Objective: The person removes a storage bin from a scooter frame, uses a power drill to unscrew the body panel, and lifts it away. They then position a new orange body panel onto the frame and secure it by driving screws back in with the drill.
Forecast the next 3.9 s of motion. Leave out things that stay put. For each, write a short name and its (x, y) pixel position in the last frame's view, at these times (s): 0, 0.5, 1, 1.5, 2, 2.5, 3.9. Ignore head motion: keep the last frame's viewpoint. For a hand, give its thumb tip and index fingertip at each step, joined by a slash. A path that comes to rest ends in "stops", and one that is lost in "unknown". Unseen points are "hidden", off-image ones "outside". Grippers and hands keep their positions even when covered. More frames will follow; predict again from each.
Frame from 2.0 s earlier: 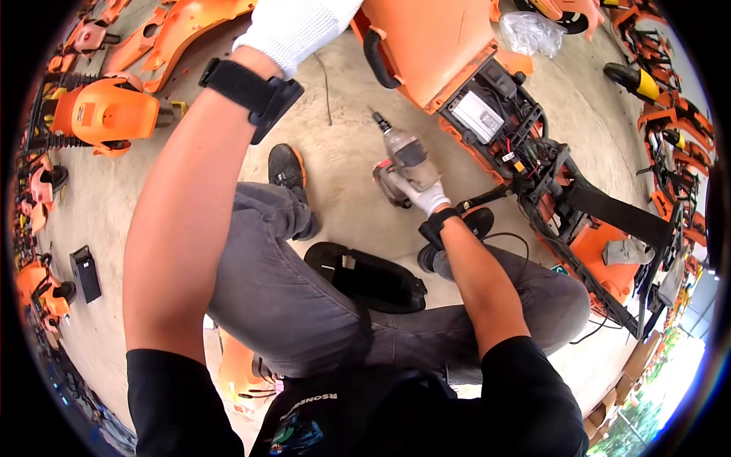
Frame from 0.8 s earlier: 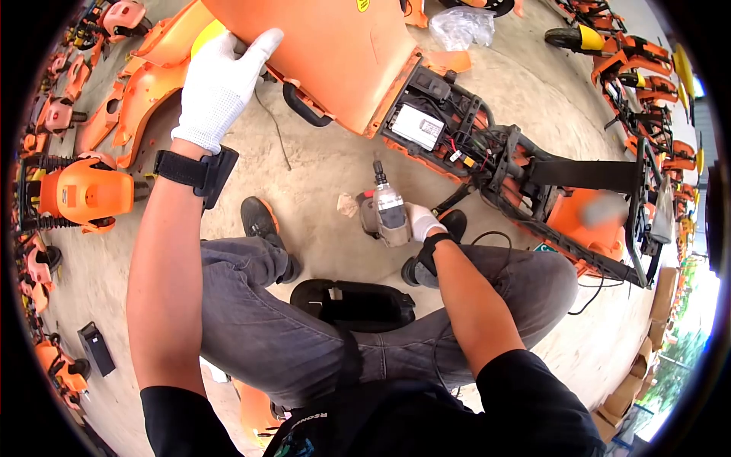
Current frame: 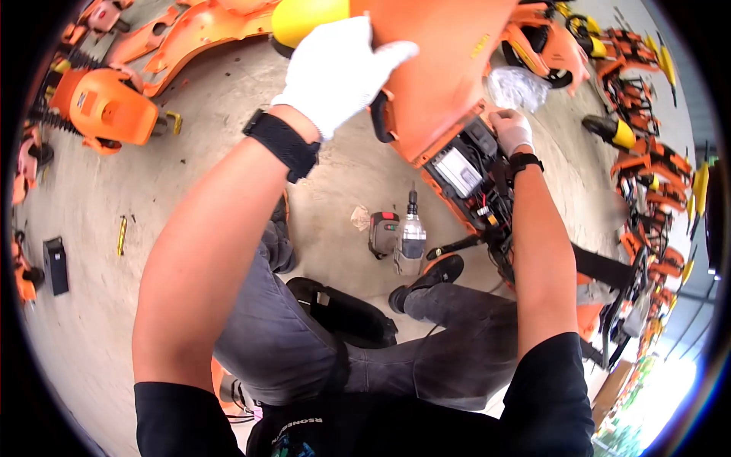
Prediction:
curved orange scooter body panel: (443, 51) (455, 25) (449, 28) (457, 30) (432, 79) (419, 96) (456, 10)
left hand: (411, 48)/(380, 42) (408, 44)/(368, 47) (408, 46)/(366, 53) (405, 44)/(375, 50) (403, 45)/(380, 43) (404, 46)/(377, 36) (385, 96)/(365, 86)
right hand: (489, 111)/(494, 115) (479, 101)/(483, 107) (480, 99)/(483, 104) (488, 110)/(485, 106) (466, 117)/(462, 113) (411, 209)/(400, 204) outside

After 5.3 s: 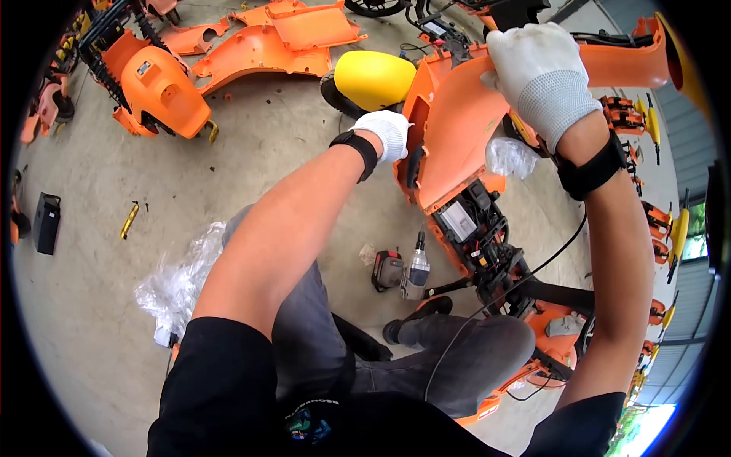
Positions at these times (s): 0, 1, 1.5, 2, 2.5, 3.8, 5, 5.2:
curved orange scooter body panel: (471, 103) (469, 112) stops
left hand: (402, 149)/(395, 133) (432, 152)/(409, 134) (432, 154)/(416, 141) (412, 170)/(405, 157) (406, 174)/(398, 158) (416, 167)/(407, 157) stops
right hand: (503, 55)/(507, 51) (499, 51)/(501, 51) (504, 51)/(504, 50) (510, 60)/(512, 57) (524, 65)/(532, 64) (521, 62)/(524, 61) stops

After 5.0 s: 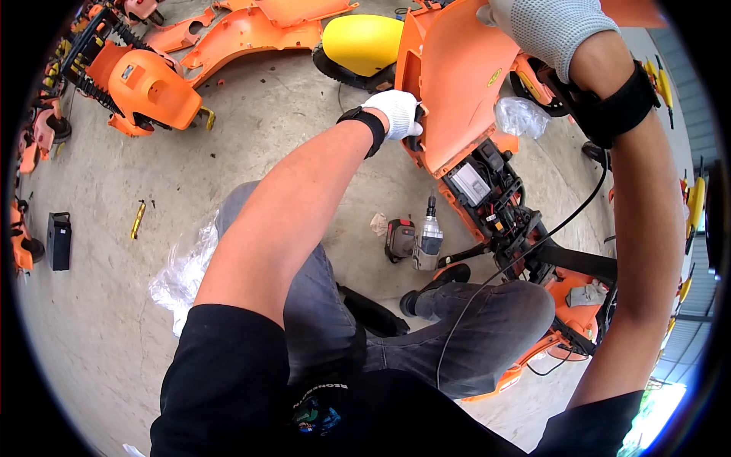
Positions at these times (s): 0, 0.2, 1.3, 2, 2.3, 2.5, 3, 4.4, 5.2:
cordless power drill: (418, 241) (418, 241) (418, 241) (418, 241) (418, 241) (418, 241) (418, 241) (411, 235) (406, 250)
curved orange scooter body panel: (465, 66) (465, 67) (464, 66) (465, 66) (464, 67) (474, 82) (462, 73) (451, 80) (476, 119)
right hand: outside outside outside outside outside (547, 60)/(558, 40) (530, 39)/(526, 1) (502, 19)/(507, 13) (507, 11)/(509, 9)

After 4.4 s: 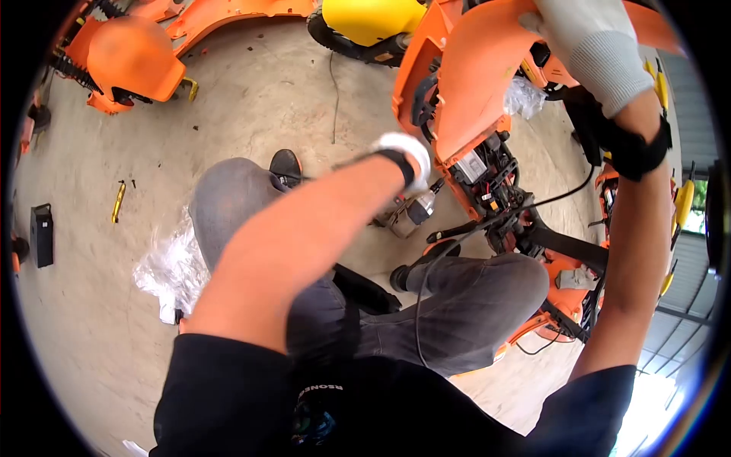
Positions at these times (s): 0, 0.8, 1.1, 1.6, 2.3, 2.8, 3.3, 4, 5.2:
cordless power drill: (411, 213) (405, 228) (388, 238) (386, 256) stops
curved orange scooter body panel: (482, 59) (501, 102) (501, 69) (493, 58) (487, 56) (482, 55) (483, 67) (480, 57) (484, 54)
left hand: (418, 181)/(409, 167) (399, 241)/(396, 218) (397, 254)/(390, 224) (407, 238)/(393, 220) (441, 105)/(425, 81) (428, 104)/(424, 94) (428, 105)/(427, 93) (430, 100)/(423, 93) (424, 103)/(424, 92)
right hand: (545, 10)/(552, 6) (551, 4)/(551, 1) (536, 2)/outside (531, 1)/(530, 4) (532, 9)/(539, 0) (526, 3)/outside (563, 37)/(569, 11) (548, 23)/outside (547, 15)/(559, 6)

